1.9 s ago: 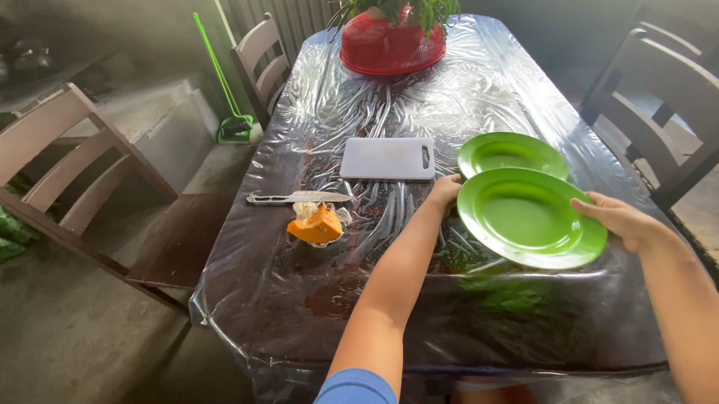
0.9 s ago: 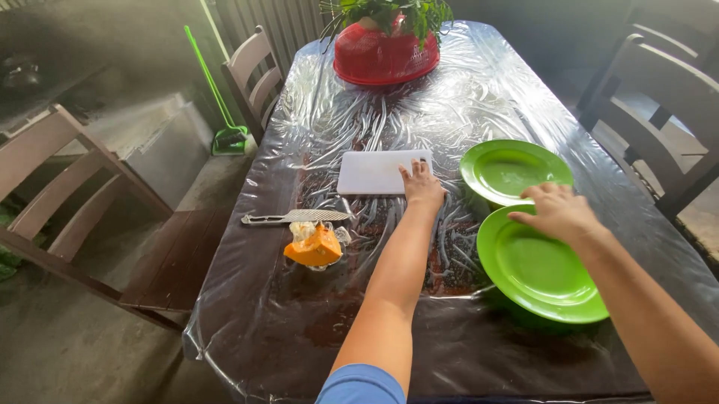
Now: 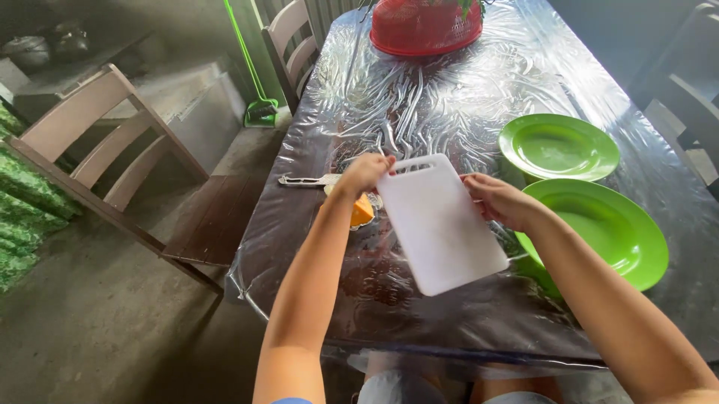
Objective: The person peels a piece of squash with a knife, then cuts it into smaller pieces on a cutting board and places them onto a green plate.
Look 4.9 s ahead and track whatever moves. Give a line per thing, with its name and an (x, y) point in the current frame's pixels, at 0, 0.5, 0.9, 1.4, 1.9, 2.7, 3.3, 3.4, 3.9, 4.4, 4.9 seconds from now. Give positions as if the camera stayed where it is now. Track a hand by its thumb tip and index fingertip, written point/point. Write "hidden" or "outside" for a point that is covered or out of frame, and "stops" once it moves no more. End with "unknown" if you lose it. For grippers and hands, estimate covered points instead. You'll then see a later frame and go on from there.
white plastic cutting board: (442, 224) (464, 261) (446, 215) (434, 251) (429, 259) stops
kitchen knife with patterned blade: (318, 181) (340, 173) (338, 182) (334, 162) (321, 163) (310, 162) (309, 169) (306, 167) (296, 167) (282, 177) (295, 169)
orange piece of squash: (359, 210) (359, 210) (359, 210) (359, 210) (359, 210) (359, 210) (360, 207) (361, 206) (360, 203) (365, 179) (396, 188)
left hand: (394, 157)/(394, 175) (322, 178)/(329, 166) (327, 189)/(318, 180) (318, 171)/(318, 170) (309, 182)/(309, 182) (302, 184)/(303, 184) (307, 186)/(309, 195) (304, 186)/(310, 196) (303, 178)/(311, 195) (313, 180)/(313, 196) (311, 185)/(301, 197)
right hand: (469, 177)/(455, 182) (440, 221)/(425, 214) (433, 189)/(427, 180) (416, 295)/(412, 276) (423, 227)/(404, 227) (400, 242)/(411, 180) (362, 220)/(367, 169) (365, 223)/(366, 183) (366, 227)/(370, 188) (370, 173)/(368, 164) (407, 170)/(397, 176)

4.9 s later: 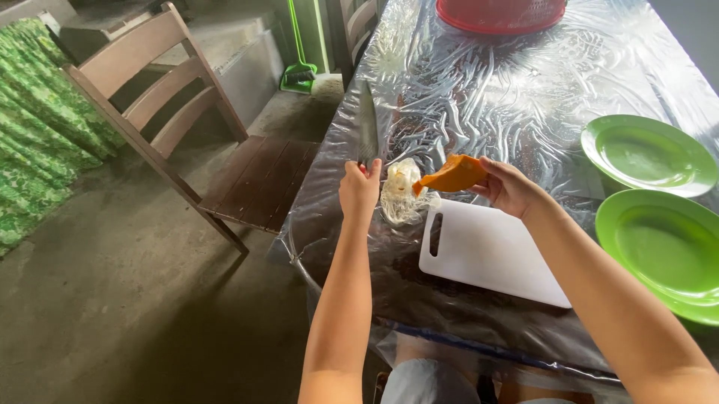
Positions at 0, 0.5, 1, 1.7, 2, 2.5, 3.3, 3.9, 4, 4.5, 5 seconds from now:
kitchen knife with patterned blade: (368, 140) (410, 173) (445, 153) (473, 203) (465, 204) (460, 198) (458, 192) (469, 197) (470, 204) (466, 196) (466, 189)
orange piece of squash: (453, 175) (422, 190) (454, 170) (458, 182) (457, 185) (454, 187) (456, 186) (463, 189) stops
left hand: (378, 160)/(363, 171) (400, 199)/(392, 187) (424, 192)/(420, 207) (453, 225)/(428, 235) (449, 226)/(423, 234) (441, 220)/(413, 231) (438, 212)/(412, 224) (446, 221)/(419, 234) (449, 226)/(419, 235) (443, 218)/(411, 228) (446, 213)/(419, 225)
right hand: (485, 158)/(466, 163) (439, 177)/(427, 174) (491, 156)/(459, 160) (474, 152)/(444, 167) (472, 153)/(442, 171) (468, 154)/(438, 173) (471, 161)/(445, 174) (475, 163)/(449, 172) (471, 160)/(444, 175) (472, 158)/(445, 171) (478, 156)/(452, 165)

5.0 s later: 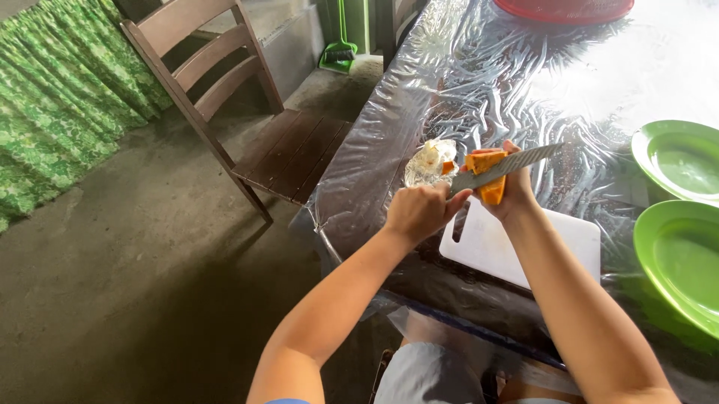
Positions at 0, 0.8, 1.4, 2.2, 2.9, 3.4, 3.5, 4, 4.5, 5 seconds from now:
kitchen knife with patterned blade: (491, 173) (497, 165) (493, 155) (464, 147) (478, 162) (505, 172) (504, 172) (494, 166) (479, 163) (479, 174)
left hand: (467, 194)/(439, 205) (474, 188)/(443, 203) (468, 185)/(439, 199) (442, 166)/(438, 194) (456, 181)/(445, 195) (481, 197)/(455, 214) (482, 197)/(455, 215) (473, 188)/(443, 209) (465, 184)/(436, 203) (453, 198)/(431, 213)
right hand: (508, 143)/(479, 151) (528, 144)/(477, 149) (514, 148)/(472, 149) (502, 149)/(462, 156) (509, 146)/(471, 151) (521, 140)/(481, 147) (522, 140)/(479, 149) (521, 144)/(481, 150) (512, 152)/(474, 157) (504, 152)/(467, 161)

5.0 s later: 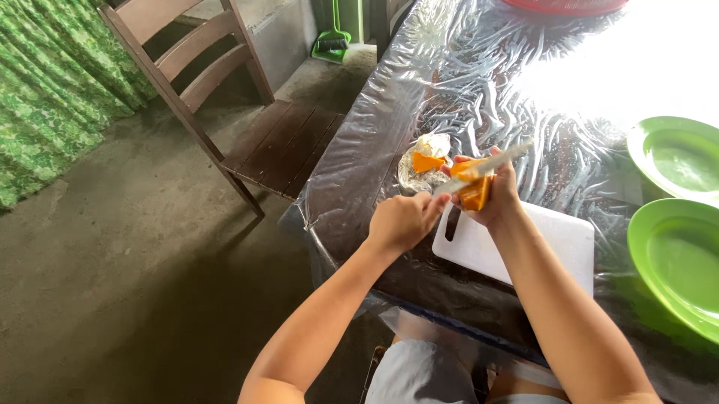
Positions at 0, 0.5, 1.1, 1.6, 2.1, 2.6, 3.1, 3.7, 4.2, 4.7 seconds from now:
kitchen knife with patterned blade: (472, 175) (475, 185) (431, 134) (453, 123) (491, 178) (484, 183) (477, 175) (449, 150) (446, 155) (445, 163)
orange piece of squash: (472, 183) (476, 183) (477, 161) (463, 176) (474, 173) (472, 177) (475, 182) (469, 185) (474, 182) (476, 186)
left hand: (445, 199)/(423, 214) (444, 209)/(423, 224) (456, 171)/(439, 164) (439, 159)/(439, 139) (466, 201)/(440, 217) (465, 204)/(435, 218) (464, 192)/(432, 211) (425, 164)/(414, 205) (422, 162)/(410, 203) (424, 167)/(404, 206)
right hand: (498, 152)/(460, 161) (490, 146)/(463, 159) (517, 153)/(492, 130) (487, 155)/(451, 159) (497, 166)/(464, 149) (489, 167)/(458, 157) (495, 174)/(471, 159) (486, 166)/(455, 161) (491, 160)/(461, 164) (487, 167)/(460, 163)

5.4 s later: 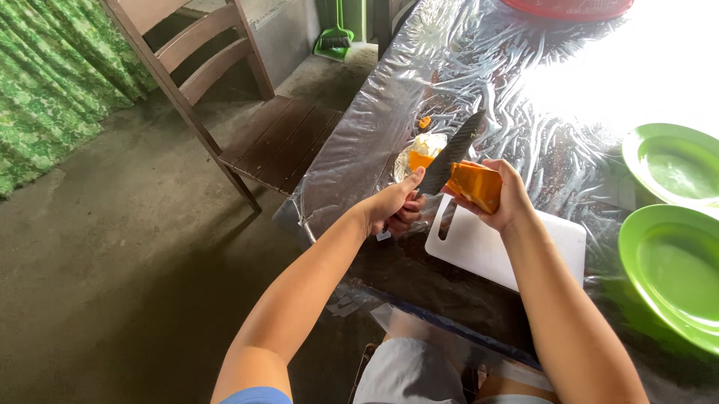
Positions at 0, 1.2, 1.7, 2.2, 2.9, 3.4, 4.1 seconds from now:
kitchen knife with patterned blade: (444, 163) (446, 156) (453, 152) (461, 167) (420, 143) (409, 140) (402, 194)
orange piece of squash: (474, 185) (471, 179) (474, 176) (472, 182) (466, 174) (479, 169) (494, 163)
left hand: (421, 166)/(400, 204) (423, 160)/(413, 196) (430, 156)/(424, 193) (442, 188)/(416, 208) (406, 170)/(391, 173) (394, 167)/(376, 171) (386, 205)/(368, 216)
right hand: (487, 160)/(462, 161) (493, 168)/(472, 157) (498, 166)/(476, 151) (490, 165)/(473, 165) (466, 165)/(469, 132) (433, 166)/(400, 135) (507, 144)/(494, 144)

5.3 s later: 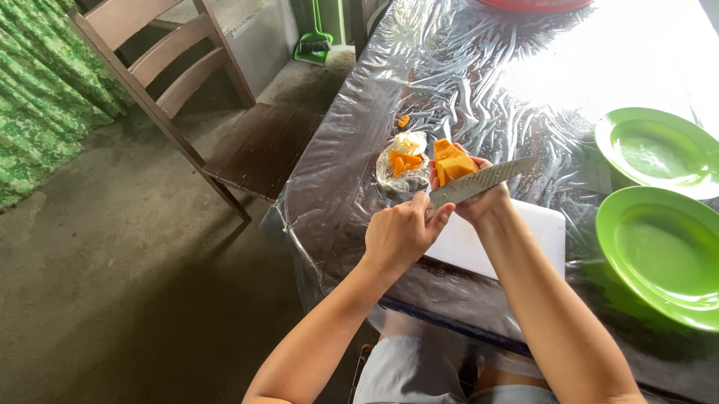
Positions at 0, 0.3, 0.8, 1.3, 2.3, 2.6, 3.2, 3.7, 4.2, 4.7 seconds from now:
kitchen knife with patterned blade: (466, 186) (468, 185) (466, 176) (456, 161) (449, 159) (435, 146) (450, 154) (464, 161) (456, 153) (457, 156)
orange piece of squash: (454, 164) (459, 162) (459, 162) (455, 165) (449, 159) (447, 145) (445, 144) (450, 151) (456, 162) (456, 166)
left hand: (451, 209)/(424, 218) (451, 207)/(423, 217) (447, 196)/(420, 202) (429, 177)/(412, 211) (423, 162)/(403, 198) (413, 147)/(396, 184) (415, 157)/(404, 191) (442, 181)/(430, 206) (429, 165)/(425, 208) (432, 168)/(419, 208)
right hand: (473, 164)/(455, 146) (478, 162)/(461, 145) (484, 160)/(464, 145) (471, 158)/(450, 153) (469, 151)/(445, 141) (465, 135)/(450, 123) (461, 132)/(439, 134) (466, 140)/(443, 137) (471, 145)/(451, 148) (471, 150)/(453, 152)

